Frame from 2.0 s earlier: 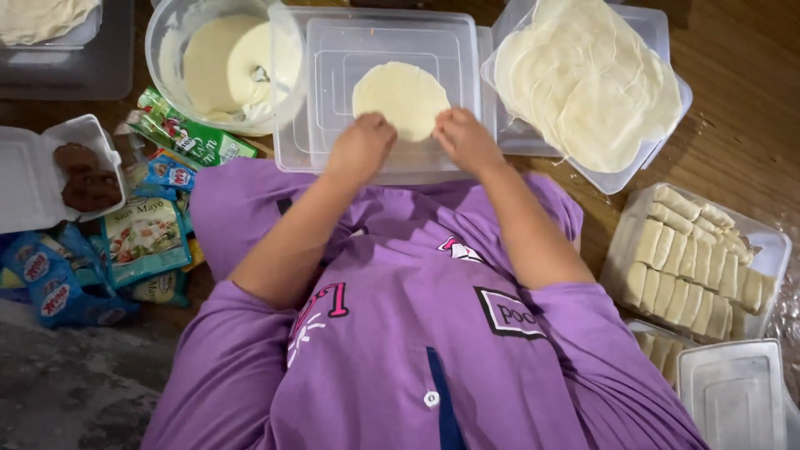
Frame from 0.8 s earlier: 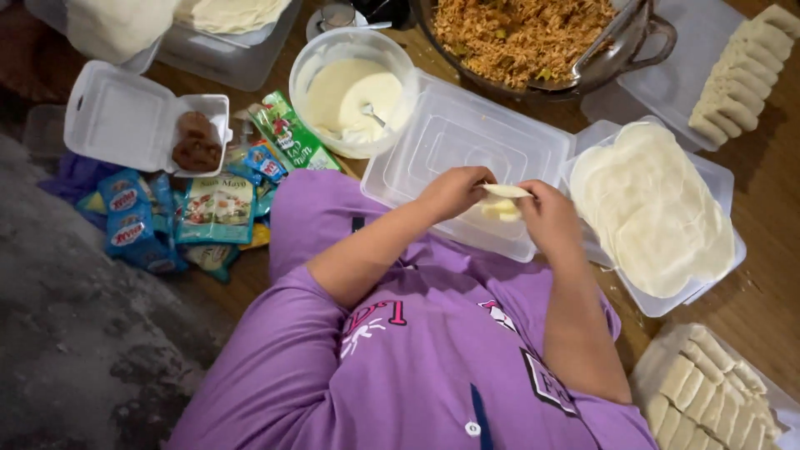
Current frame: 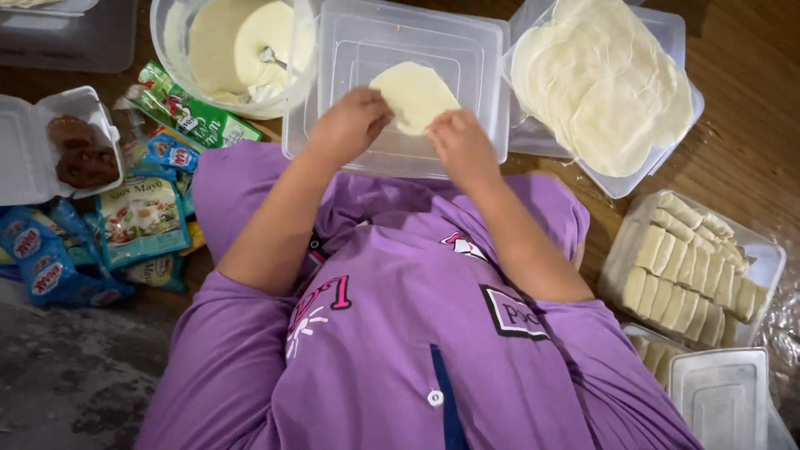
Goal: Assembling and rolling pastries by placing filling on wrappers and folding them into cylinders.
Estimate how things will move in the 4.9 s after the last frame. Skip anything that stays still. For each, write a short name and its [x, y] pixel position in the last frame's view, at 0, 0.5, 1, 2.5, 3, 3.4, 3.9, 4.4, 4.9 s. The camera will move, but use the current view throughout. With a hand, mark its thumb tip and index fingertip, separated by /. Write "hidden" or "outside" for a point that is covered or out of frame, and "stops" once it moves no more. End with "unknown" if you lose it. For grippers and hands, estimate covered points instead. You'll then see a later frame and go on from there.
clump of orange shredded filling: hidden hidden hidden outside [420, 121] [425, 114] [433, 112] [428, 112] [434, 116]
left hand: [386, 120]/[386, 113] [366, 129]/[364, 122] [303, 10]/outside [328, 1]/outside [372, 85]/[369, 73] [390, 125]/[391, 96] [391, 119]/[385, 106] [385, 121]/[393, 102] [391, 115]/[387, 103]
right hand: [432, 132]/[432, 134] [425, 163]/[425, 150] [470, 19]/[468, 8] outside [414, 108]/[412, 88] [417, 117]/[413, 95] [429, 115]/[434, 113] [425, 106]/[425, 100] outside

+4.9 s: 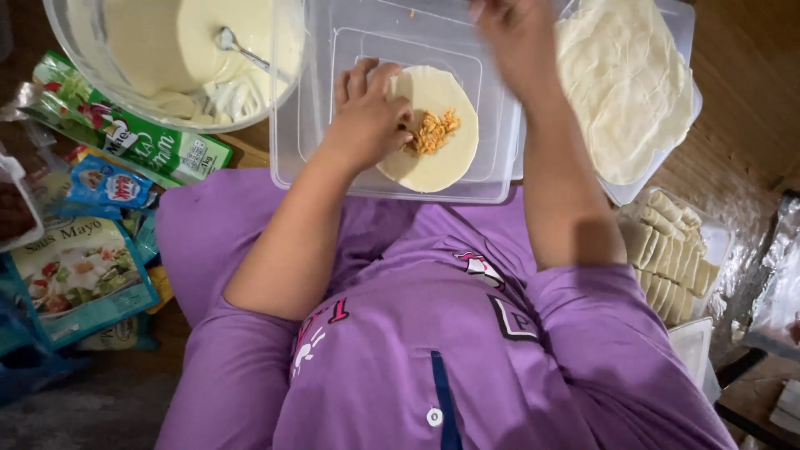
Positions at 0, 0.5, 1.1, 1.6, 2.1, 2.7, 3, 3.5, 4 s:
metal spoon: [248, 53] [248, 53] [248, 53] [248, 53] [200, 48] [144, 76] [133, 94] [192, 47] [455, 149]
left hand: [406, 137]/[403, 123] [416, 146]/[403, 132] [416, 123]/[407, 97] [373, 109]/[375, 100] [356, 88]/[357, 74] [389, 96]/[389, 72] [381, 91]/[380, 72] [384, 97]/[389, 78] [383, 78]/[395, 52]
right hand: [476, 16]/[473, 8] [430, 159]/[426, 128] [484, 101]/[483, 86] outside [225, 45]/[234, 51] [178, 63]/[188, 65] [150, 95]/[160, 100] [243, 62]/[240, 62] [477, 170]/[474, 158]

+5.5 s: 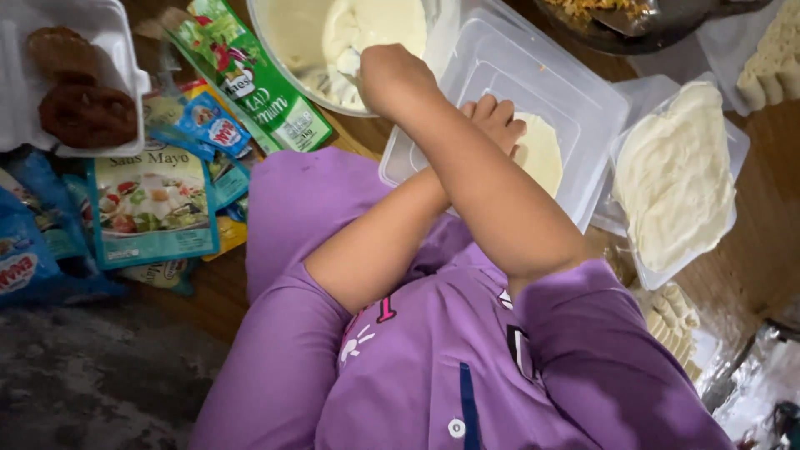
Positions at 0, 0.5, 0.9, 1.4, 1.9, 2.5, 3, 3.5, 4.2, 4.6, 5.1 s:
round pastry wrapper: [536, 156] [536, 156] [536, 156] [526, 163] [518, 155] [522, 153] [519, 155] [528, 160] [532, 159] [529, 158] [525, 158]
clump of orange shredded filling: [511, 194] [511, 194] [507, 186] [499, 171] [490, 168] hidden hidden hidden hidden hidden hidden
metal spoon: [352, 67] [402, 80] stops
left hand: [515, 147]/[514, 128] [518, 167]/[521, 160] [516, 176]/[520, 176] [490, 178]/[484, 169] [488, 176]/[491, 176] [485, 158]/[485, 156] [454, 174]/[455, 165] [485, 199]/[509, 177] [491, 199]/[512, 168] [489, 184]/[507, 171] [493, 181]/[501, 162]
right hand: [365, 79]/[378, 86] [568, 190]/[547, 176] [545, 200]/[532, 184] [532, 196]/[534, 190] [504, 210]/[510, 204] [485, 190]/[499, 162] [480, 186]/[486, 166] [526, 213]/[537, 199] [523, 200]/[525, 192] [508, 193]/[515, 177] [505, 198]/[520, 172]

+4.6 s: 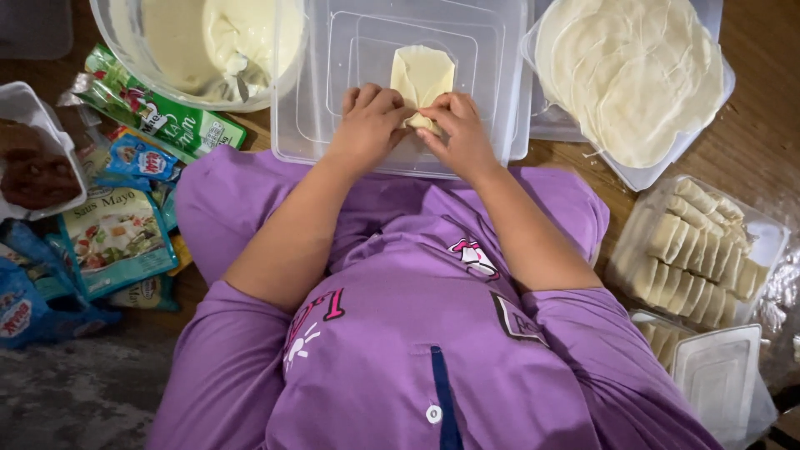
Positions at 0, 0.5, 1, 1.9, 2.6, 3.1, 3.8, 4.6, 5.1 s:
round pastry wrapper: [422, 90] [420, 91] [425, 77] [443, 85] [453, 65] [455, 119] [608, 187] [728, 276] hidden
left hand: [401, 134]/[410, 113] [405, 129]/[404, 106] [402, 104]/[403, 88] [414, 97]/[422, 67] [438, 94]/[447, 51] [455, 141]/[479, 112] [496, 173]/[533, 135] [256, 125]/[264, 133] [264, 132]/[304, 130]
right hand: [421, 134]/[420, 115] [421, 140]/[421, 109] [440, 118]/[434, 95] [447, 106]/[440, 74] [457, 83]/[459, 43] [438, 218]/[462, 103] [629, 191]/[616, 150] [730, 287]/[741, 275] [770, 204]/[792, 189]

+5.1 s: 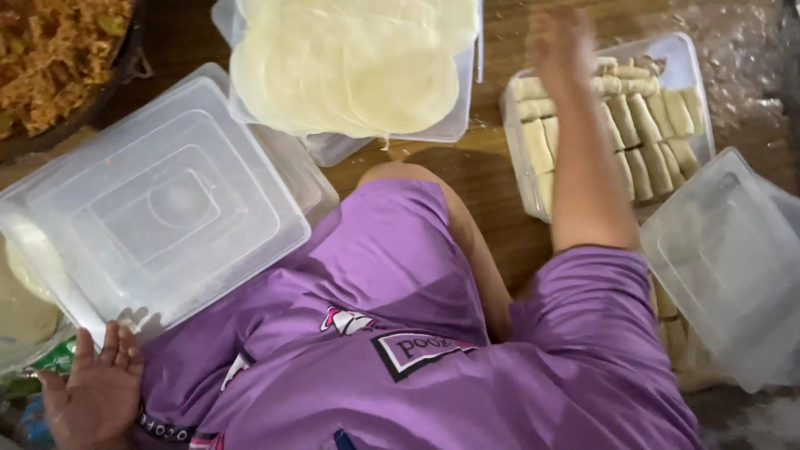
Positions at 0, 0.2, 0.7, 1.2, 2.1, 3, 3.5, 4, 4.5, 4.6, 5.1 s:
round pastry wrapper: hidden hidden hidden [393, 101] [481, 137] [193, 290] [161, 242] [165, 254] [185, 250] [181, 250] [170, 268]
left hand: [43, 371]/[87, 335] [24, 381]/[75, 343] [1, 389]/[64, 343] [8, 376]/[64, 339] [152, 299]/[149, 289] [114, 304]/[123, 293] [173, 287]/[173, 283] [182, 282]/[176, 271] [174, 309]/[163, 298] [181, 314]/[161, 299] [121, 296]/[133, 285]
right hand: [546, 43]/[549, 17] [388, 57]/[390, 8] [363, 93]/[342, 84] [373, 108]/[350, 90] [479, 129]/[482, 110] [193, 262]/[199, 260] [220, 257]/[205, 244] [139, 256]/[146, 254] [222, 289]/[225, 281] [211, 280]/[217, 274] [169, 259]/[171, 247]

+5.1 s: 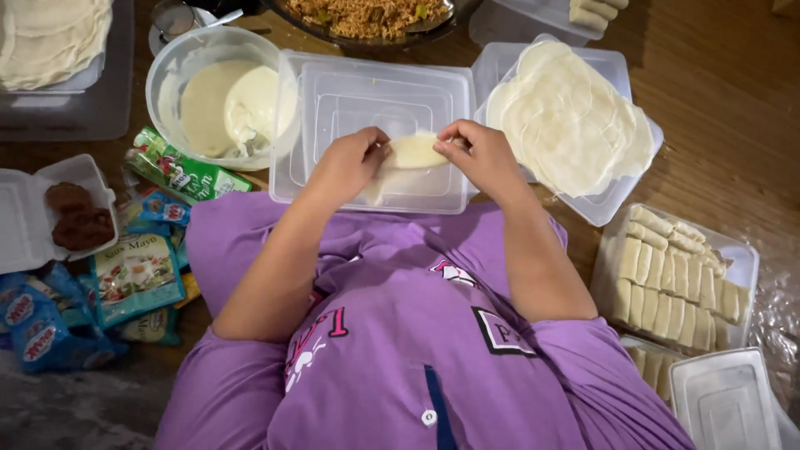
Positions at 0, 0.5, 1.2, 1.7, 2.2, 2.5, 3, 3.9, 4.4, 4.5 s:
round pastry wrapper: [410, 155] [393, 104] [394, 143] [433, 137] stops
clump of orange shredded filling: hidden hidden hidden hidden hidden hidden outside outside [426, 65] [428, 122]
left hand: [382, 148]/[386, 147] [368, 125]/[372, 120] [367, 142]/[366, 133] [319, 37]/[311, 24] [330, 26]/[319, 8] [325, 24]/[314, 5] [331, 28]/[325, 14] [343, 40]/[343, 33] [367, 75]/[363, 64] [379, 92]/[376, 76]
right hand: [440, 149]/[442, 143] [427, 127]/[427, 124] [414, 202]/[421, 159] [456, 48]/[462, 24] outside outside outside outside [434, 72]/[428, 62] [435, 134]/[430, 124]

